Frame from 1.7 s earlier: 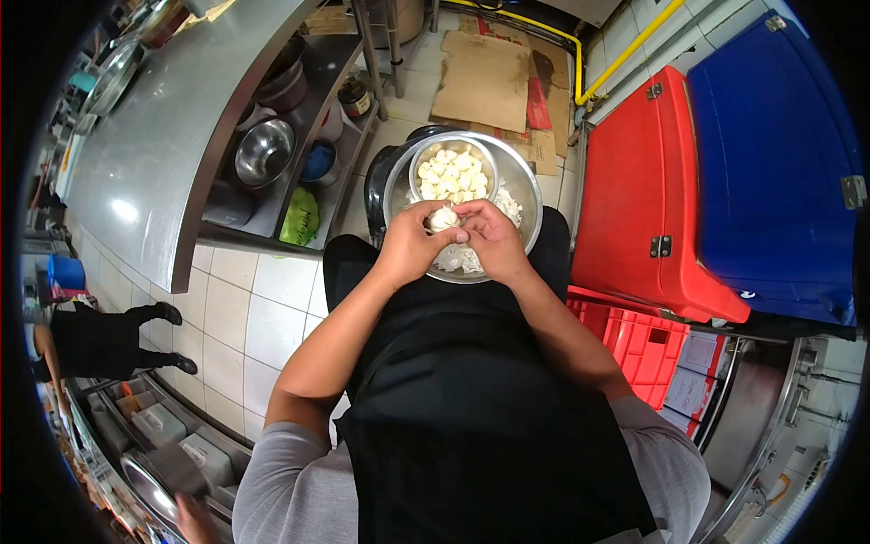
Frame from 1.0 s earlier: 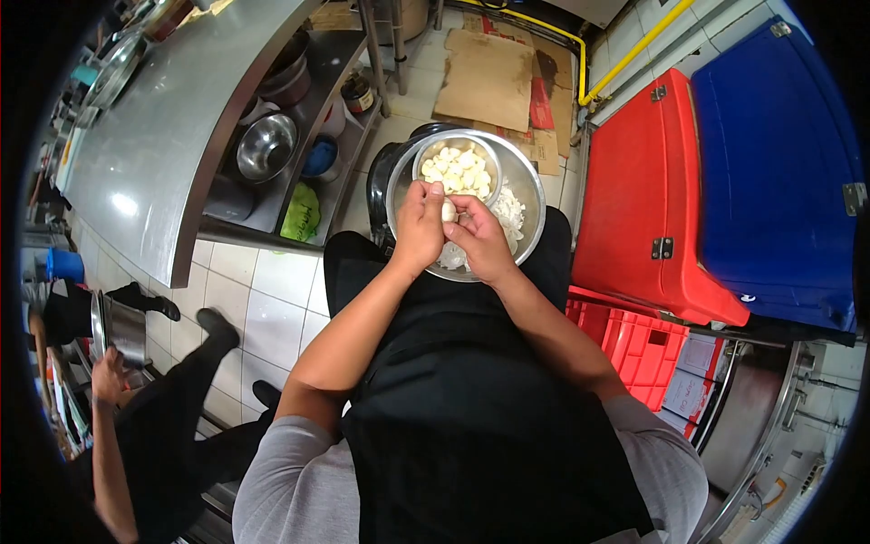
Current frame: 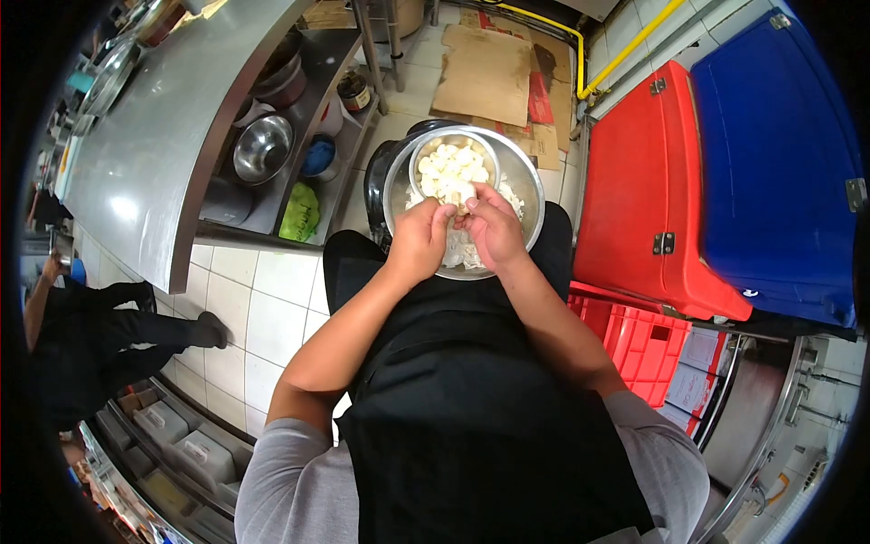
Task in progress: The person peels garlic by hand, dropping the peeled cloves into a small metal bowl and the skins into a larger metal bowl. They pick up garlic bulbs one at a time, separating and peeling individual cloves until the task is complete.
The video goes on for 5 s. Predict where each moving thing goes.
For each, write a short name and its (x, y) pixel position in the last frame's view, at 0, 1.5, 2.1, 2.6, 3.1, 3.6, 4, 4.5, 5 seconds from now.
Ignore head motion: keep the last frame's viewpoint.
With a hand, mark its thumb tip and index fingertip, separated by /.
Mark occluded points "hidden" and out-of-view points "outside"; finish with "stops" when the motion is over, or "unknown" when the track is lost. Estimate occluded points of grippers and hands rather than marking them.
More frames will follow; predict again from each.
white garlic bulb: (457, 208) (433, 200) (434, 212) (436, 199) (433, 199) (435, 194) (440, 197) (436, 186) (436, 185)
left hand: (442, 202)/(439, 217) (431, 200)/(435, 190) (440, 210)/(443, 207) (430, 203)/(436, 186) (436, 198)/(443, 186) (436, 181)/(440, 195) (438, 178)/(447, 184) (434, 186)/(438, 174) (432, 192)/(433, 179)
right hand: (469, 200)/(460, 184) (443, 207)/(442, 194) (454, 221)/(448, 206) (465, 189)/(457, 188) (454, 181)/(442, 186) (440, 196)/(446, 190) (447, 186)/(458, 187) (446, 184)/(446, 179) (445, 193)/(440, 181)

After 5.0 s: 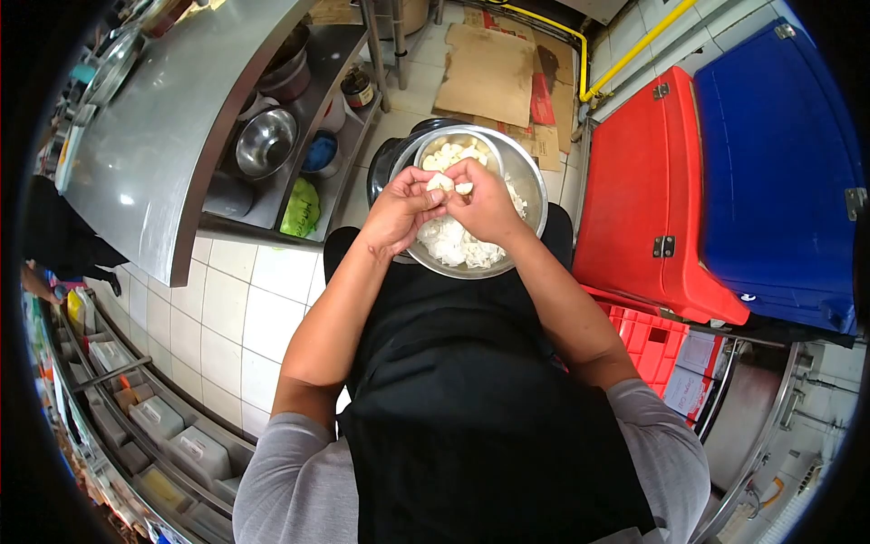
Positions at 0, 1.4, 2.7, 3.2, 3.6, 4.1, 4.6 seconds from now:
white garlic bulb: (442, 184) (447, 177) (448, 175) (450, 174) (449, 173) (451, 170) (449, 160)
left hand: (438, 190)/(439, 177) (450, 193)/(451, 171) (453, 187)/(442, 171) (452, 182)/(453, 161) (457, 185)/(448, 162) (454, 178)/(442, 169) (451, 162)/(436, 167)
right hand: (450, 191)/(446, 179) (455, 174)/(454, 172) (455, 171)/(455, 168) (450, 172)/(452, 168) (456, 168)/(454, 163) (457, 157)/(456, 160) (463, 158)/(462, 158)

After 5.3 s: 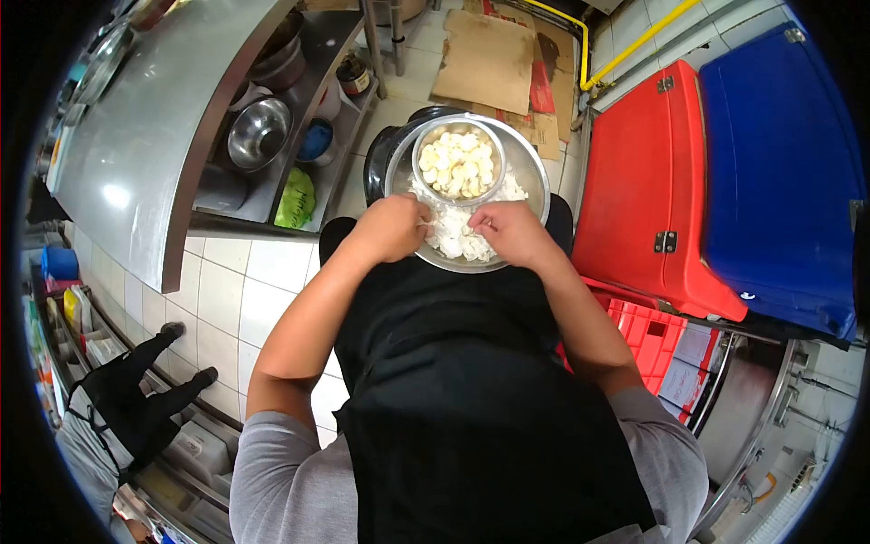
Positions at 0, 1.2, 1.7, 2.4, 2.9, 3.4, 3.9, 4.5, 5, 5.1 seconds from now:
white garlic bulb: hidden (462, 232) (452, 188) (443, 183) (426, 182) (442, 188) (425, 177) (421, 177) (443, 195) (448, 210)
left hand: (424, 227)/(425, 222) (430, 212)/(431, 203) (446, 186)/(451, 180) (431, 167)/(457, 171) (420, 154)/(444, 183) (431, 171)/(443, 181) (440, 175)/(437, 170) (440, 173)/(434, 172) (450, 188)/(447, 190) (448, 193)/(453, 195)
right hand: (480, 228)/(472, 223) (463, 243)/(458, 220) (481, 207)/(479, 180) (464, 189)/(469, 189) (486, 165)/(487, 173) (462, 196)/(465, 181) (443, 192)/(446, 187) (445, 191)/(443, 184) (448, 207)/(449, 192) (460, 206)/(459, 199)

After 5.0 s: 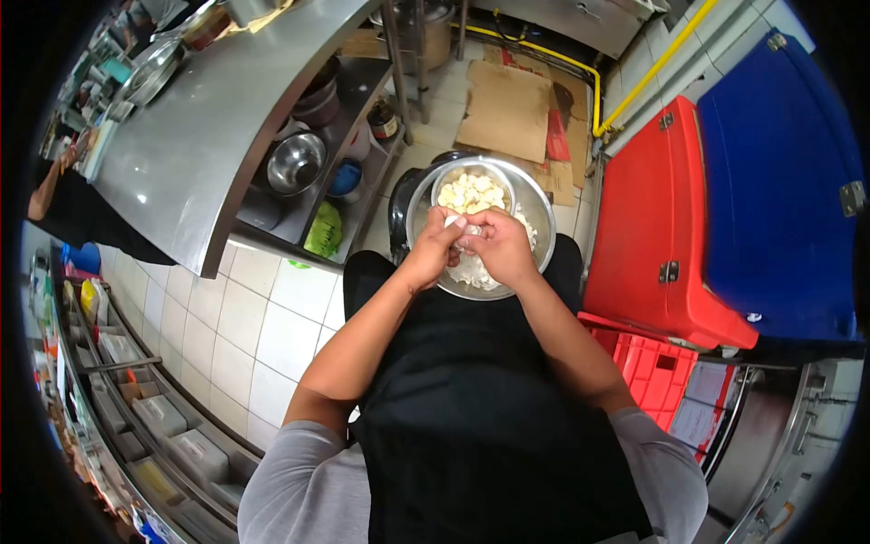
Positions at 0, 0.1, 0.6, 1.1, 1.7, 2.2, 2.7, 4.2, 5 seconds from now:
white garlic bulb: (457, 226) (461, 239) (458, 235) (465, 238) (472, 234) (466, 247) (475, 244) (469, 244) (461, 247)
left hand: (463, 219)/(461, 222) (461, 224)/(466, 226) (457, 224)/(465, 219) (469, 221)/(471, 225) (483, 244)/(472, 206) (479, 265)/(468, 238) (479, 239)/(473, 230) (465, 233)/(472, 231) (457, 241)/(470, 238)
right hand: (460, 236)/(462, 223) (471, 236)/(471, 229) (492, 245)/(492, 233) (462, 252)/(470, 229) (475, 239)/(471, 226) (489, 253)/(489, 244) (472, 258)/(474, 236) (479, 241)/(478, 242) (477, 248)/(473, 244)

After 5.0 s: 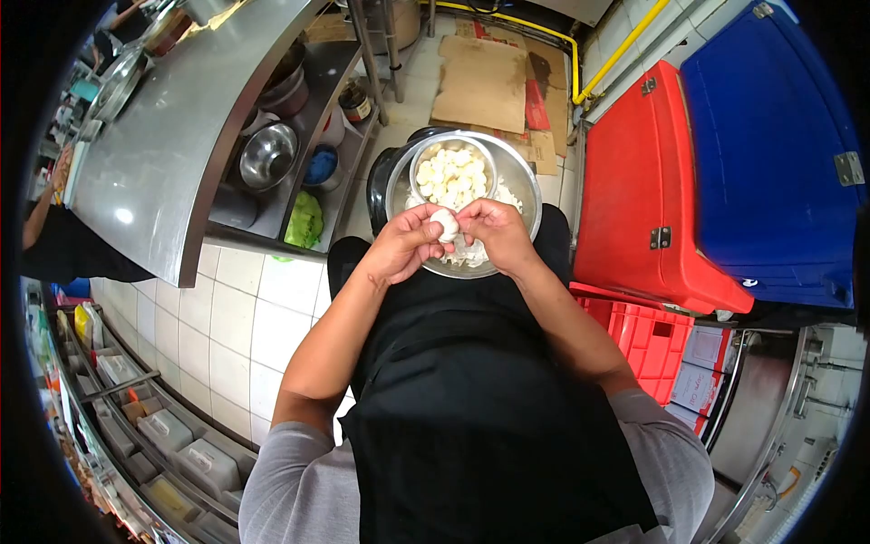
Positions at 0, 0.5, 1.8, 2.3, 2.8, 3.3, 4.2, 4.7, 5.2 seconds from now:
white garlic bulb: (443, 226) (447, 220) (442, 186) (437, 183) (413, 174) (425, 187) (436, 193) (417, 179) (424, 183)
left hand: (437, 219)/(451, 216) (440, 220)/(443, 214) (449, 187)/(447, 173) (443, 185)/(441, 171) (425, 182)/(412, 153) (433, 199)/(423, 175) (443, 209)/(435, 184) (424, 192)/(418, 171) (437, 196)/(435, 173)
right hand: (459, 225)/(455, 221) (446, 234)/(445, 212) (458, 172)/(452, 172) (453, 176)/(450, 172) (473, 162)/(469, 153) (431, 188)/(431, 180) (441, 189)/(444, 180) (431, 175)/(432, 166) (433, 172)/(436, 166)

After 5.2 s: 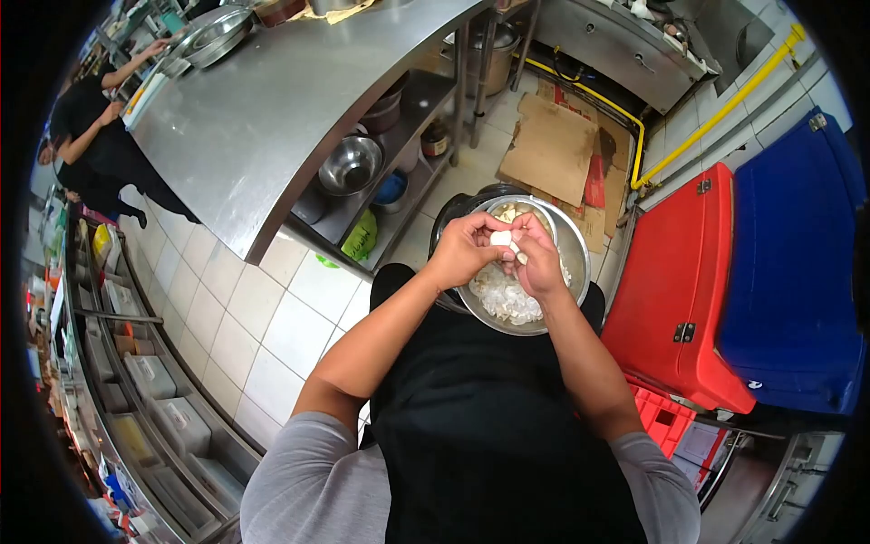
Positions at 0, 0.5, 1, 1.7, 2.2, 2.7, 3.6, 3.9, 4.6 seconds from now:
white garlic bulb: (502, 239) (507, 244) (523, 245) (519, 245) hidden hidden hidden hidden hidden
white garlic bulb: hidden hidden hidden hidden hidden hidden hidden (538, 261) (483, 234)
left hand: (511, 255)/(514, 234) (520, 261)/(515, 243) (519, 250)/(519, 244) (513, 254)/(506, 257) (487, 266)/(482, 263) (485, 303)/(496, 293) (488, 274)/(487, 270) (537, 266)/(545, 247) (486, 240)/(482, 227)
right hand: (512, 232)/(514, 227) (524, 231)/(521, 232) (526, 234)/(527, 230) (516, 240)/(522, 244) (518, 231)/(522, 222) (541, 292)/(549, 276) (543, 299)/(541, 276) (547, 277)/(538, 250) (524, 270)/(528, 254)

